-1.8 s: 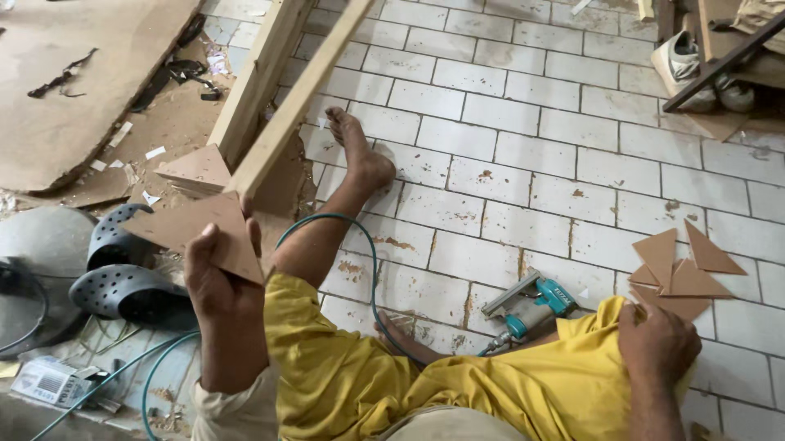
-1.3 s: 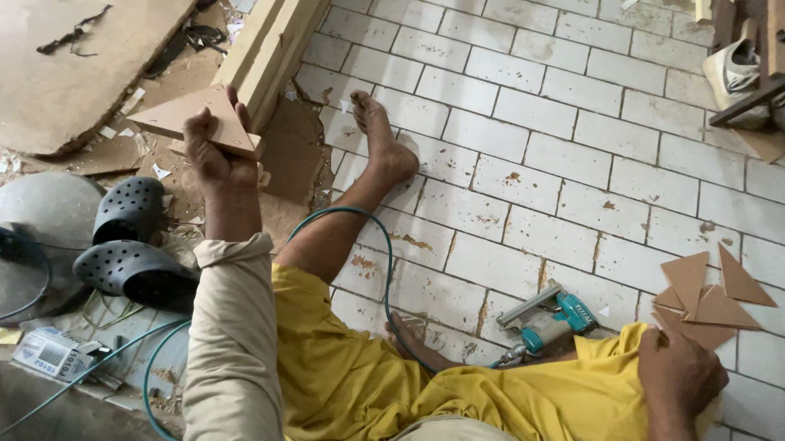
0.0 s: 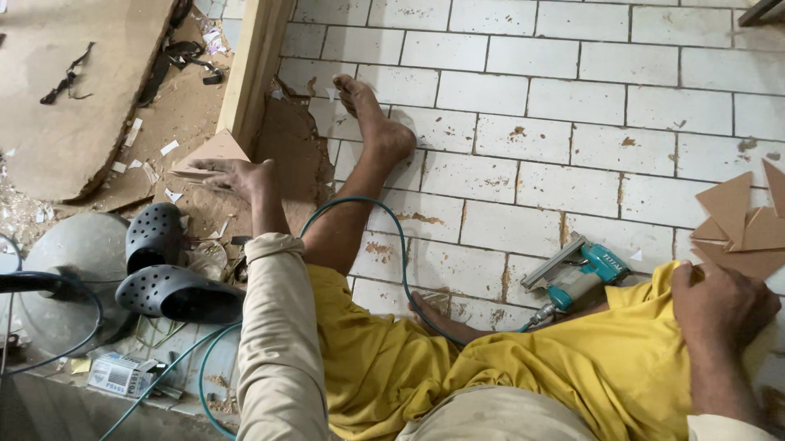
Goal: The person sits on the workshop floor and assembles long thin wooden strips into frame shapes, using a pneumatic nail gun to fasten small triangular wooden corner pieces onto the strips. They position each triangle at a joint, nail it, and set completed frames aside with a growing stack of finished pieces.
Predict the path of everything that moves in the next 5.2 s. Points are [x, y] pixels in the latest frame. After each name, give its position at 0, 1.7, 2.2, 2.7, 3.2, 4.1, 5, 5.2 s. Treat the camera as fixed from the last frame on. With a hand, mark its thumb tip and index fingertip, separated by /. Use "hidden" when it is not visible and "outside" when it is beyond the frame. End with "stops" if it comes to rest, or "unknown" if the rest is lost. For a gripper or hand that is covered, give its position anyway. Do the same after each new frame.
wooden strip frame with crossbars: [244, 59] hidden hidden hidden [247, 30] [247, 30] hidden hidden
wooden strip frame with crossbars: hidden outside outside hidden outside [498, 88] [537, 98] [537, 98]
teal pneumatic nail gun: [577, 274] [577, 274] [577, 274] [577, 274] [577, 274] [577, 274] [570, 247] [584, 247]
right hand: [688, 267]/[702, 279] outside outside unknown

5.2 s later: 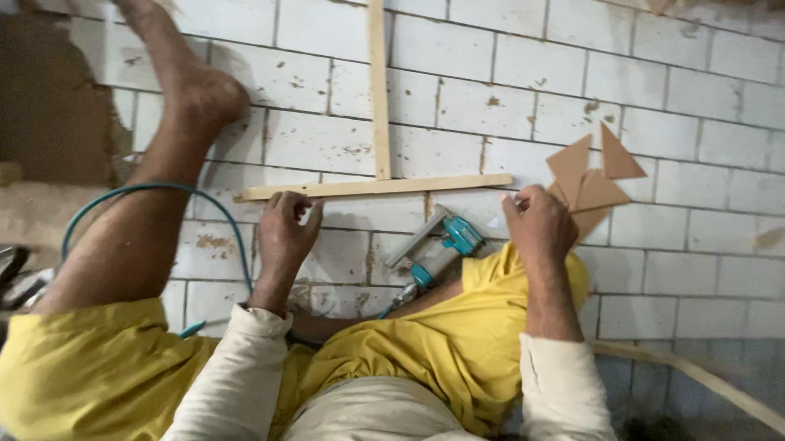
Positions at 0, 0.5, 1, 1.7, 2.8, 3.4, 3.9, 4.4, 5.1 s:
wooden strip frame with crossbars: [378, 86] [381, 90] [359, 110] [336, 75] [322, 67] [322, 64] [323, 60] [356, 96] [360, 85]
teal pneumatic nail gun: [437, 249] [437, 249] [437, 251] [480, 211] [398, 190] [396, 191] [392, 207] [350, 297] [359, 290]
left hand: [318, 202]/[302, 202] [401, 198]/[393, 154] [377, 221]/[372, 174] [352, 218]/[354, 169] [341, 214]/[343, 171] [345, 213]/[345, 173] [342, 216]/[345, 172] [327, 257]/[287, 194] [311, 228]/[303, 211]
right hand: [506, 199]/[522, 203] [597, 198]/[615, 197] [424, 261]/[458, 248] [457, 237]/[473, 212] [385, 206]/[380, 177] [381, 209]/[381, 185] [376, 230]/[369, 198] [359, 295]/[344, 263] [563, 202]/[585, 203]

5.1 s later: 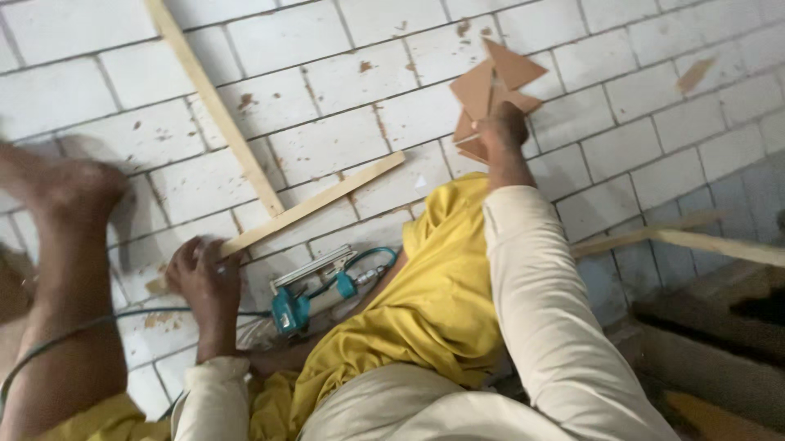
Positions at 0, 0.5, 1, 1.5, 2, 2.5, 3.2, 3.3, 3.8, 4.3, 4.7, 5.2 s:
wooden strip frame with crossbars: [211, 100] [209, 141] [221, 158] [226, 163] [224, 165] [184, 125] [169, 123] [168, 121] [165, 119] [152, 115] [135, 108] [123, 99]
teal pneumatic nail gun: [314, 294] [314, 294] [314, 294] [314, 294] [314, 294] [288, 304] [335, 213] [337, 213] [323, 216] [298, 227] [279, 234] [273, 224]
brown triangular corner piece: [475, 89] [273, 192] [263, 207] [265, 206] [262, 209] [255, 208] [249, 209] [249, 209] [247, 209] [237, 212] stops
left hand: [239, 256]/[222, 244] [244, 251]/[202, 226] [228, 244]/[221, 235] [229, 244]/[224, 237] [225, 249]/[225, 242] [216, 248]/[218, 242] [208, 253]/[212, 241] [207, 252]/[212, 240] [208, 253]/[214, 239] [205, 255]/[208, 242] [200, 252]/[197, 244] [212, 255]/[190, 234]
right hand: [471, 124]/[492, 116] [319, 190]/[322, 187] [308, 206]/[301, 205] [310, 205]/[307, 206] [303, 221]/[300, 218] [300, 320]/[251, 299] [307, 215]/[314, 203] [309, 214]/[317, 202] [297, 220]/[303, 207] [269, 234]/[277, 224] [248, 243]/[263, 243] [246, 228]/[248, 218]

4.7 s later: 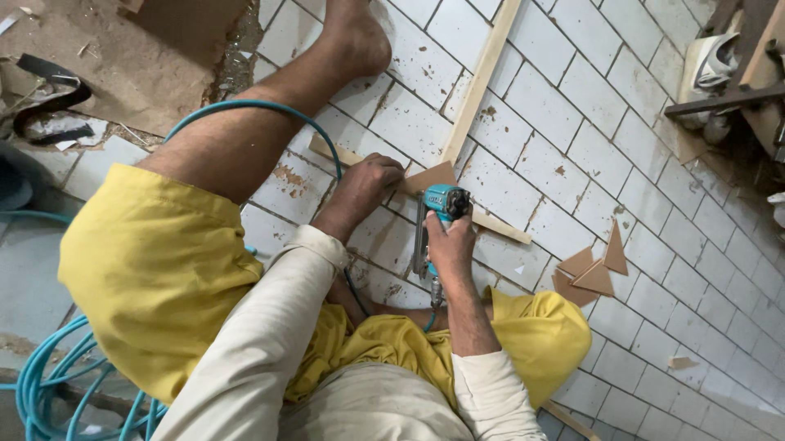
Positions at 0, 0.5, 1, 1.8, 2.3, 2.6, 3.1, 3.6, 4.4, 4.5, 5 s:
wooden strip frame with crossbars: [483, 74] [487, 62] [491, 61] [489, 61] [492, 62] [533, 27] [607, 125] [533, 235] [519, 22] [508, 14] [545, 35]
teal pneumatic nail gun: [439, 223] [455, 217] [467, 197] [461, 215] [470, 242] [471, 283] [464, 285] stops
brown triangular corner piece: [430, 179] [429, 180] [432, 182] [433, 183] [435, 188] [444, 193] [563, 292] outside [638, 25] outside hidden
left hand: [396, 183]/[402, 176] [400, 193]/[409, 168] [404, 192]/[412, 184] [405, 190]/[410, 186] [398, 183]/[411, 171] [385, 187]/[377, 163] [504, 381]/[523, 332] [456, 84]/[427, 55] [452, 83]/[415, 67] [422, 56]/[381, 33] [507, 85]/[487, 33]
right hand: [429, 211]/[431, 220] [450, 206]/[454, 200] [461, 185]/[471, 181] [452, 206]/[461, 203] [473, 231]/[472, 228] [483, 263]/[468, 266] [560, 287]/[543, 265] outside/[655, 423] [606, 306]/[604, 303] [584, 294]/[592, 299] [605, 307]/[600, 310]

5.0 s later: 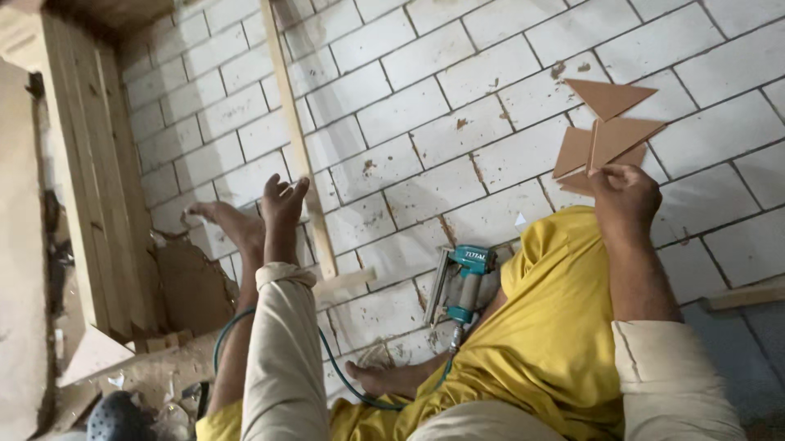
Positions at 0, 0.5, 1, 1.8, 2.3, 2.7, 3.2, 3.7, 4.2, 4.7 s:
wooden strip frame with crossbars: [294, 129] [311, 187] [333, 202] [349, 208] [335, 193] [348, 214] [351, 220] [351, 222] [333, 201] [336, 193]
teal pneumatic nail gun: [461, 284] [461, 284] [461, 284] [461, 284] [461, 284] [461, 284] [461, 284] [461, 284] [462, 282] [430, 277]
brown triangular corner piece: [621, 137] [621, 137] [627, 135] [612, 97] [381, 258] [389, 257] [389, 258] [391, 257] [388, 256] [397, 249]
left hand: [309, 174]/[277, 166] [343, 301]/[319, 274] [350, 289]/[341, 275] [369, 283]/[356, 270] [359, 289]/[343, 268] [358, 288]/[354, 278] [359, 289]/[355, 279] [356, 289]/[355, 280] [352, 288]/[354, 280] [361, 282]/[364, 275]
right hand: [598, 172]/[606, 173] [550, 197]/[564, 177] [591, 170]/[627, 127] [596, 147]/[594, 141] [401, 266]/[392, 256] [419, 263]/[414, 262] [420, 263]/[415, 262] [421, 265]/[418, 263] [460, 269]/[486, 258] [427, 265]/[432, 258]

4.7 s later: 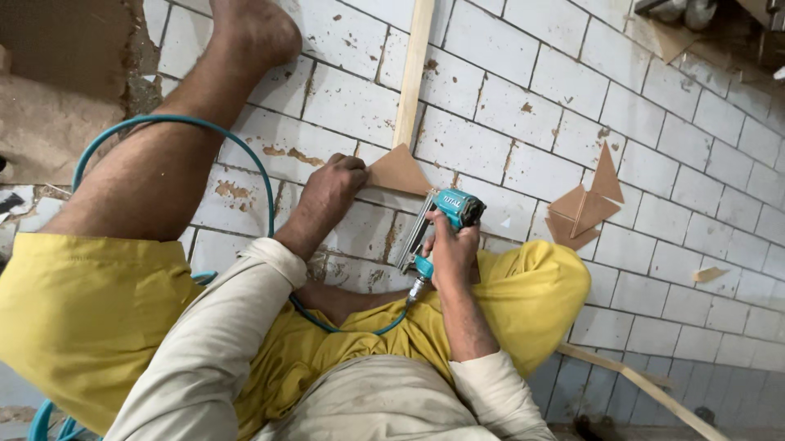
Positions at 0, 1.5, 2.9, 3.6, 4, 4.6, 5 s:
wooden strip frame with crossbars: [413, 71] [404, 39] [408, 30] [406, 33] [411, 28] outside outside
teal pneumatic nail gun: [439, 228] [393, 213] [423, 177] [419, 210] [474, 235] [455, 236] [455, 236]
brown triangular corner piece: [399, 173] [382, 164] [387, 165] [388, 164] [394, 172] [201, 268] outside
left hand: [359, 182]/[365, 177] [353, 179]/[357, 145] [352, 180]/[366, 173] [353, 179]/[365, 173] [353, 174]/[358, 159] [202, 263]/[215, 209] outside/[0, 245]
right hand: [440, 215]/[446, 210] [385, 202]/[391, 199] [412, 167]/[413, 172] [409, 200]/[416, 191] [480, 204]/[480, 205] [503, 214]/[559, 203] [562, 270]/[577, 269]

